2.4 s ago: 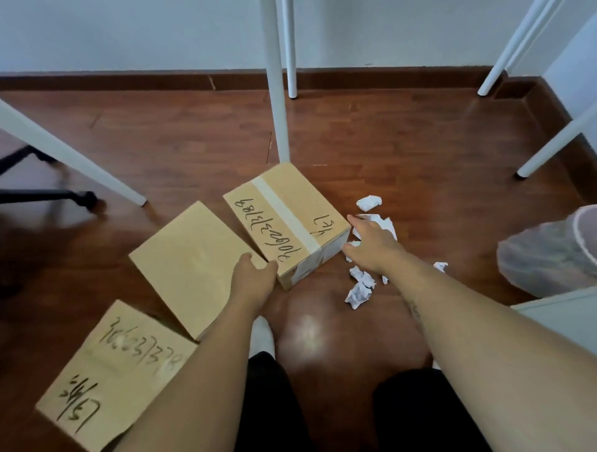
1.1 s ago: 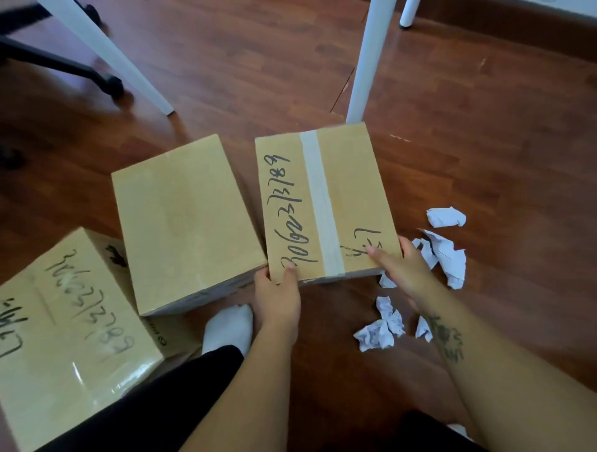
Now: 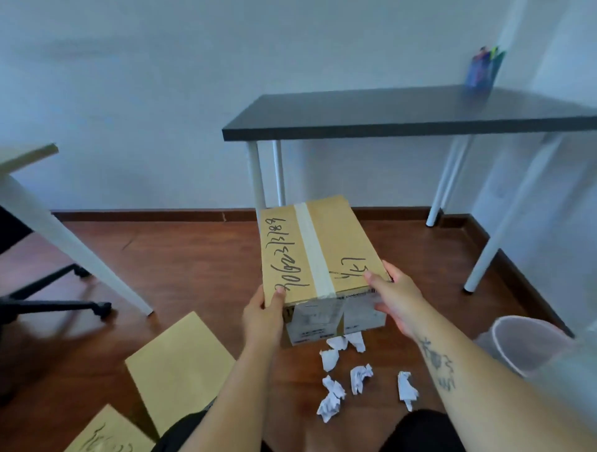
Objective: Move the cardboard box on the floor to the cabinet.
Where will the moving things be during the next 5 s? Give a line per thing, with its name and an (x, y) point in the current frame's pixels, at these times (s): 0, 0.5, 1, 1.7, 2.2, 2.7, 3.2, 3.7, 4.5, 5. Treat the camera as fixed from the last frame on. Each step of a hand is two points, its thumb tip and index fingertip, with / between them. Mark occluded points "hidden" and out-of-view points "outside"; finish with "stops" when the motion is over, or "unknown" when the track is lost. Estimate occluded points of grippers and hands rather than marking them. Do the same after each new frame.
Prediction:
cardboard box with white tape: (319, 266) outside hidden hidden hidden hidden hidden hidden hidden hidden
left hand: (278, 287)/(281, 281) (458, 172)/(466, 182) unknown
right hand: (365, 274)/(368, 260) outside unknown

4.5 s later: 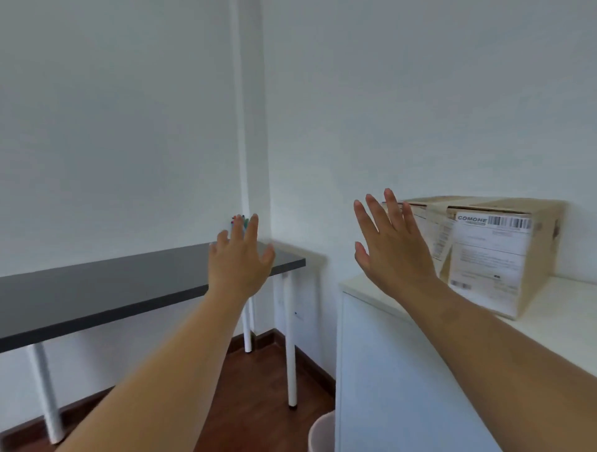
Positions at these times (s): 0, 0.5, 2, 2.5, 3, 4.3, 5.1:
cardboard box with clear tape and handwriting: hidden hidden hidden hidden hidden outside (195, 212)
left hand: (272, 244)/(254, 215) outside unknown
right hand: (362, 247)/(365, 207) (106, 350)/(113, 294) unknown

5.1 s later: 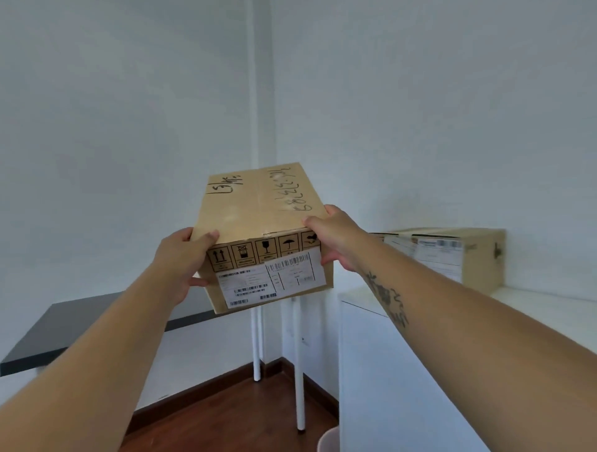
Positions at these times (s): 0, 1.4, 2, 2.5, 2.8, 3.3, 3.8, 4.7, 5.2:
cardboard box with clear tape and handwriting: (265, 238) outside (553, 283) (551, 285) (547, 282) (587, 289) stops
left hand: (215, 230)/(213, 233) (521, 235)/(517, 241) (489, 239)/(486, 237) (488, 238)/(477, 240) (484, 236)/(473, 221) (311, 290)/(300, 266) (140, 426)/(118, 397) outside outside
right hand: (308, 220)/(307, 214) outside (596, 253)/outside (596, 252)/outside (585, 247)/outside (385, 267)/(398, 245) (209, 364)/(216, 334) outside outside

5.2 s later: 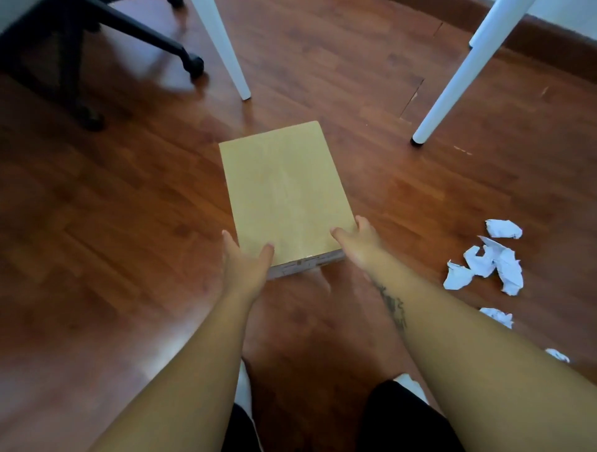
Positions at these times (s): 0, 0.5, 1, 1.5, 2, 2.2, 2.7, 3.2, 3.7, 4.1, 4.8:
cardboard box with plain top: (285, 196) (297, 178) hidden hidden hidden hidden hidden hidden hidden hidden hidden
left hand: (271, 241)/(225, 230) (274, 233)/(262, 225) (317, 83)/(300, 65) unknown
right hand: (335, 227)/(348, 219) (340, 223)/(349, 214) (508, 92)/(524, 75) unknown

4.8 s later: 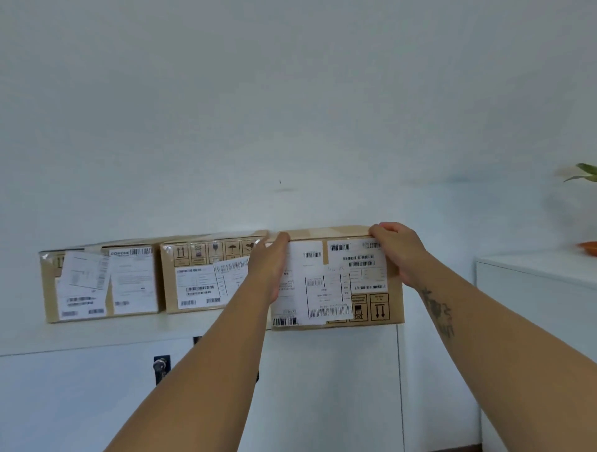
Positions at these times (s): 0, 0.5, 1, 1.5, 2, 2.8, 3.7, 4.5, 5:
cardboard box with plain top: (336, 278) (311, 272) (305, 266) (307, 263) (309, 263) (308, 263) (308, 263) (308, 263) hidden
left hand: (289, 231)/(281, 238) (269, 234)/(257, 226) (261, 241)/(253, 242) (232, 243)/(224, 238) (197, 242)/(183, 232) (192, 247)/(164, 226) (180, 259)/(161, 235) outside outside
right hand: (370, 228)/(374, 226) (339, 226)/(340, 235) (326, 234)/(332, 233) (300, 243)/(308, 228) (299, 244)/(310, 227) (276, 254)/(279, 222) (241, 272)/(246, 229) (44, 311)/(40, 270) outside

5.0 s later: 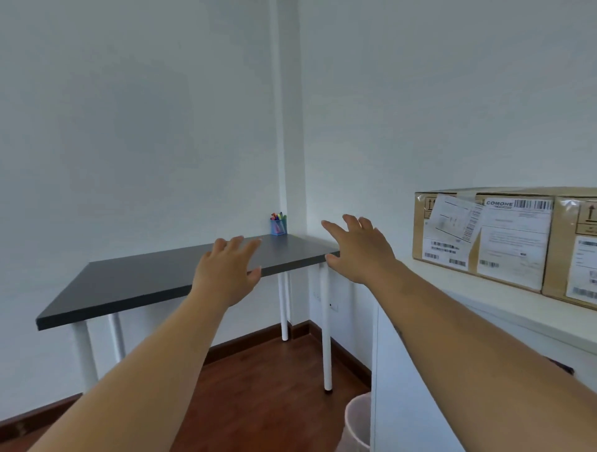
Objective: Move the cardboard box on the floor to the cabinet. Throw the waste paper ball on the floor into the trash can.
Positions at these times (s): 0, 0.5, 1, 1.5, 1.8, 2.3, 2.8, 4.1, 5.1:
crumpled paper ball with pink marks: hidden outside outside outside outside outside (293, 448) (355, 415) hidden
crumpled white paper ball: hidden outside outside outside outside outside outside (359, 424) hidden
left hand: (260, 265)/(257, 235) (203, 310)/(201, 281) (192, 391)/(190, 369) outside outside outside outside (339, 404)/(341, 391) outside
right hand: (330, 252)/(326, 218) (261, 289)/(258, 258) (245, 370)/(242, 346) outside/(276, 442) outside outside (324, 451)/(320, 444) (370, 417)/(374, 407) outside

